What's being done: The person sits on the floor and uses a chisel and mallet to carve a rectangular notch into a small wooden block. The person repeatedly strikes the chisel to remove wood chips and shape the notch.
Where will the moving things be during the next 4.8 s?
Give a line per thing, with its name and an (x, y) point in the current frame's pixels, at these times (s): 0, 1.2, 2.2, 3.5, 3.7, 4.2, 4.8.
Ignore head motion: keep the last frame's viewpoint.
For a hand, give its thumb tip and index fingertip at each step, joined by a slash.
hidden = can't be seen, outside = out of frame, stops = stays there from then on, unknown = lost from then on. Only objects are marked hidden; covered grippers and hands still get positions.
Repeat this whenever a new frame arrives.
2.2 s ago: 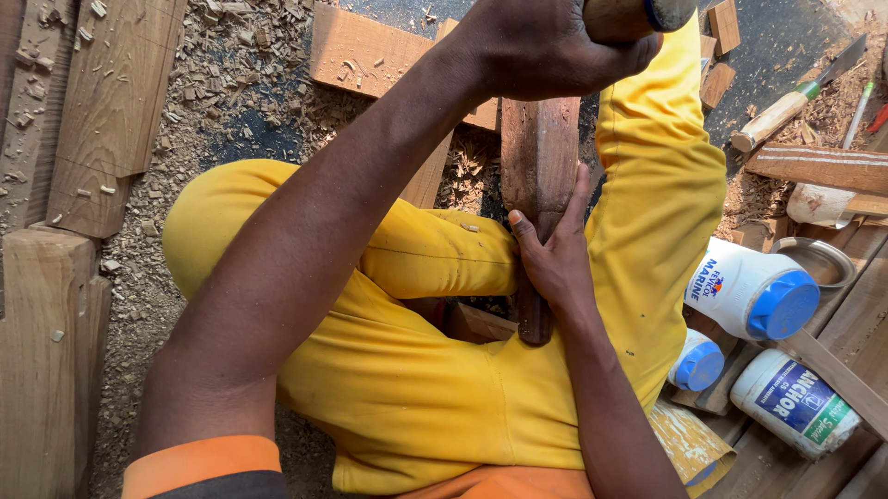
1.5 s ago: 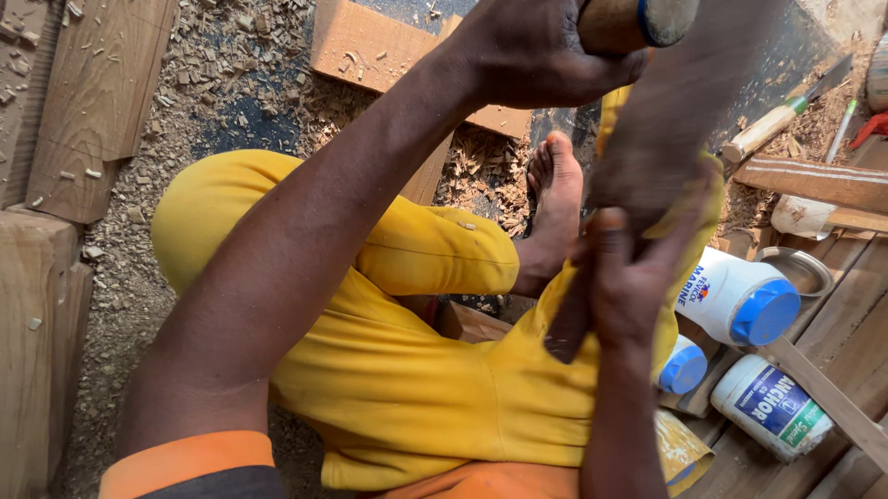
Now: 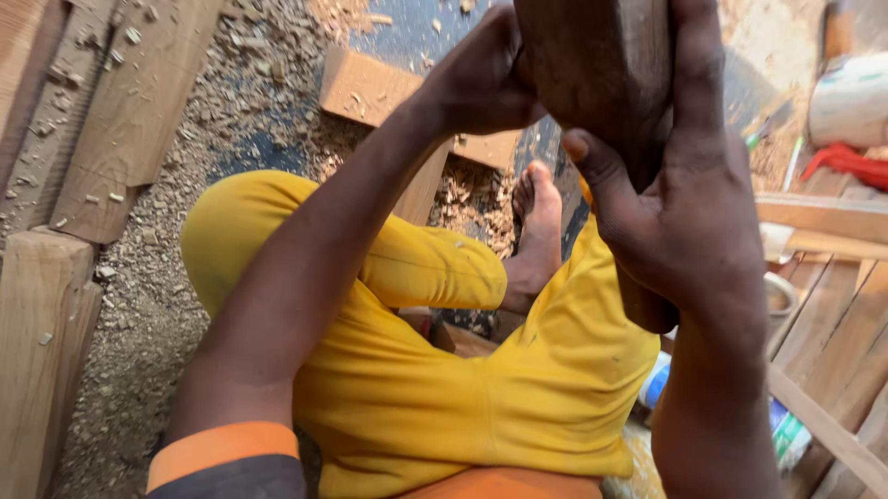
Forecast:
dark wooden mallet: (610, 97) (797, 157) (773, 173) (715, 81) (659, 90) (630, 93) (674, 146)
wood-handled chisel with blue bands: (522, 69) (458, 37) (573, 51) (562, 69) (537, 79) (510, 80) (496, 87)
left hand: (563, 93)/(547, 87) outside/(486, 18) (594, 73)/(608, 40) (568, 93)/(571, 75) (558, 101)/(556, 87) (538, 108)/(541, 87) (534, 106)/(517, 88)
right hand: (644, 143)/(695, 90) (731, 251)/(829, 185) (751, 220)/(751, 195) (643, 112)/(712, 57) (657, 170)/(774, 96) (605, 138)/(733, 21) (588, 186)/(724, 70)

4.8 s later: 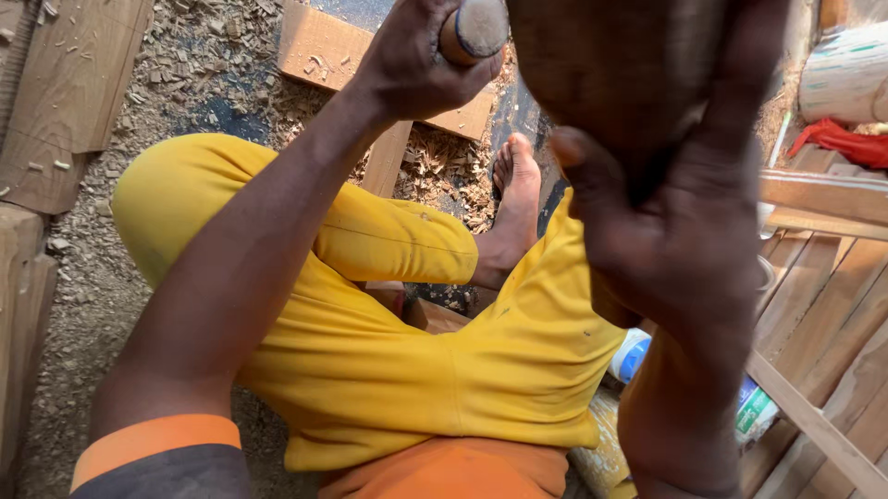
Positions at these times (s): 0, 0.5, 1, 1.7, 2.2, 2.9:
dark wooden mallet: (624, 90) (553, 152) (521, 165) (510, 143) stops
wood-handled chisel with blue bands: (458, 42) outside outside (458, 21) outside outside
left hand: (499, 63)/(480, 43) outside outside (510, 42)/(496, 19) (499, 95)/(508, 39) outside
right hand: (540, 140)/outside (531, 207)/(587, 153) (509, 201)/(549, 163) (576, 118)/(576, 101) outside (651, 44)/(596, 42)

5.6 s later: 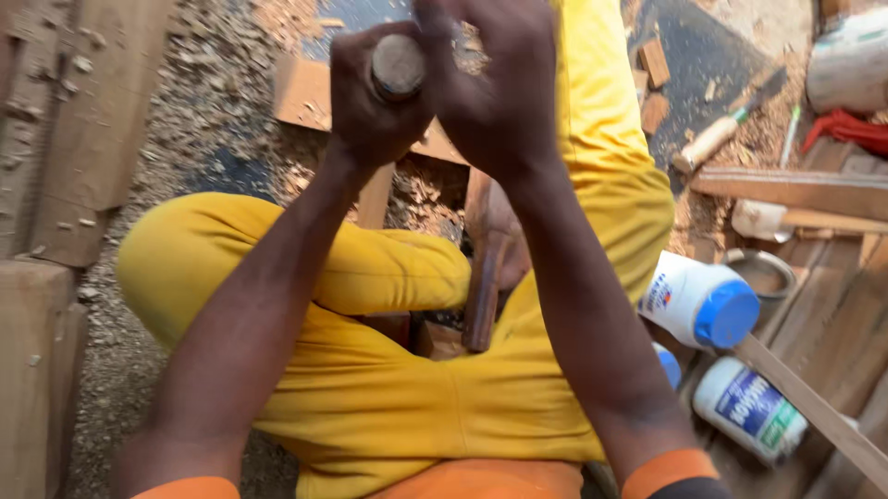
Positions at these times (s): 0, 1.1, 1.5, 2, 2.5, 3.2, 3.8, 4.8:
dark wooden mallet: (490, 219) (495, 194) (517, 198) (501, 192) (501, 187) stops
wood-handled chisel with blue bands: (394, 78) (364, 61) (378, 23) (259, 60) (276, 59) (285, 65) (287, 67) (293, 68)
left hand: (438, 72)/(422, 48) (439, 38)/(401, 64) (430, 14)/outside (219, 2)/(229, 21) (249, 6)/outside (248, 11)/(225, 12) (248, 15)/(224, 13) (274, 15)/(240, 12)

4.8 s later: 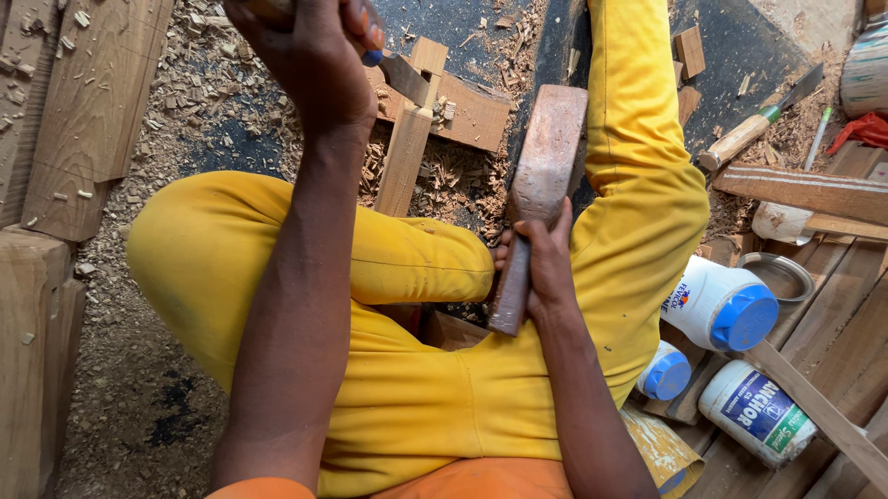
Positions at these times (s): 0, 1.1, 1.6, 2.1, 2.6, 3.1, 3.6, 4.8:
dark wooden mallet: (542, 184) (669, 160) (517, 115) (481, 74) (815, 159) (713, 130) (641, 118) (586, 110)
wood-handled chisel with blue bands: (336, 33) (416, 65) (397, 54) (377, 43) (356, 31) (370, 29) (377, 28) (436, 35)
left hand: outside (470, 47)/(443, 44) (490, 96)/(483, 80) (498, 76)/(486, 44) (432, 29)/outside (438, 33)/(402, 0) (446, 30)/outside (491, 61)/(468, 7)
right hand: (520, 224)/(564, 194) (597, 304)/(759, 181) (573, 276)/(654, 136) (525, 197)/outside (691, 253)/(759, 204) (629, 253)/outside (601, 240)/outside (548, 209)/outside

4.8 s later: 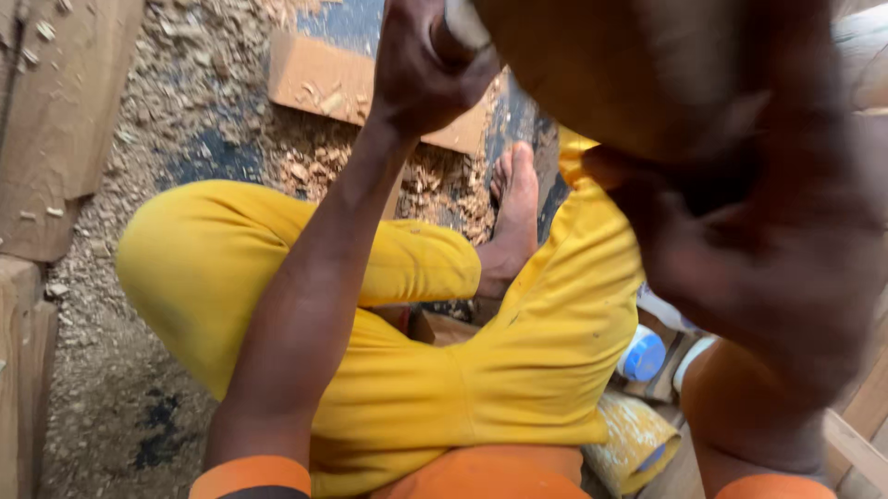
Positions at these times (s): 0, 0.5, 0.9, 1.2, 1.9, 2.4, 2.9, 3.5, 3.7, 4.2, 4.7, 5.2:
dark wooden mallet: (638, 76) (693, 71) (569, 65) (621, 48) (785, 91) (750, 85) (524, 22) (549, 41) (732, 55) (529, 66) (554, 102) (794, 127)
wood-handled chisel with blue bands: (451, 39) (465, 28) (477, 25) (486, 22) outside outside (446, 37) (465, 40) (485, 29) (454, 53) (468, 59) (495, 70)
left hand: (501, 61)/(481, 13) (511, 46)/(478, 1) (531, 57)/(511, 19) (527, 48)/(496, 30) outside outside (508, 20)/outside (538, 31)/(499, 11) (546, 61)/(513, 34) (514, 52)/(507, 32) (532, 65)/(503, 49) (589, 53)/(563, 16)
right hand: (594, 170)/outside (586, 181)/(667, 41) (578, 146)/(642, 8) (585, 141)/(658, 25) (737, 172)/(768, 130) (689, 162)/(728, 104) (543, 98)/outside (571, 142)/outside (597, 178)/(696, 30) (547, 148)/outside (540, 160)/(627, 27) (738, 214)/(806, 167)

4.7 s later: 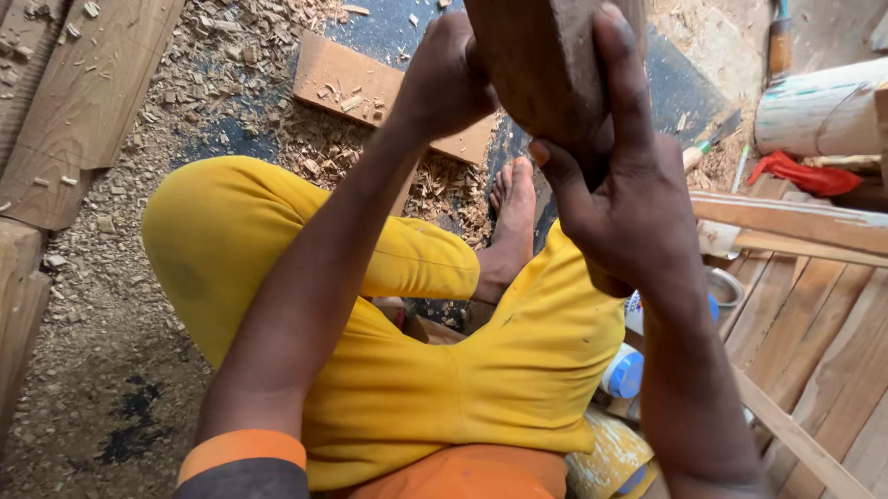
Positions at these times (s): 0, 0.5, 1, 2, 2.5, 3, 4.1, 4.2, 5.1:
dark wooden mallet: (555, 83) (762, 130) (779, 212) outside outside outside outside outside (516, 180)
wood-handled chisel with blue bands: (475, 58) (500, 68) outside outside outside outside (468, 20) (472, 11) outside
left hand: (533, 68)/(507, 52) (585, 57)/(563, 22) outside outside outside outside (508, 16)/(487, 30) (521, 13)/(501, 17) outside
right hand: (539, 142)/(621, 13) (713, 204)/(773, 167) (831, 159)/(795, 161) (689, 27)/(685, 60) (676, 16)/(682, 31) (578, 32)/outside (585, 2)/outside (543, 51)/outside (510, 206)/(543, 179)

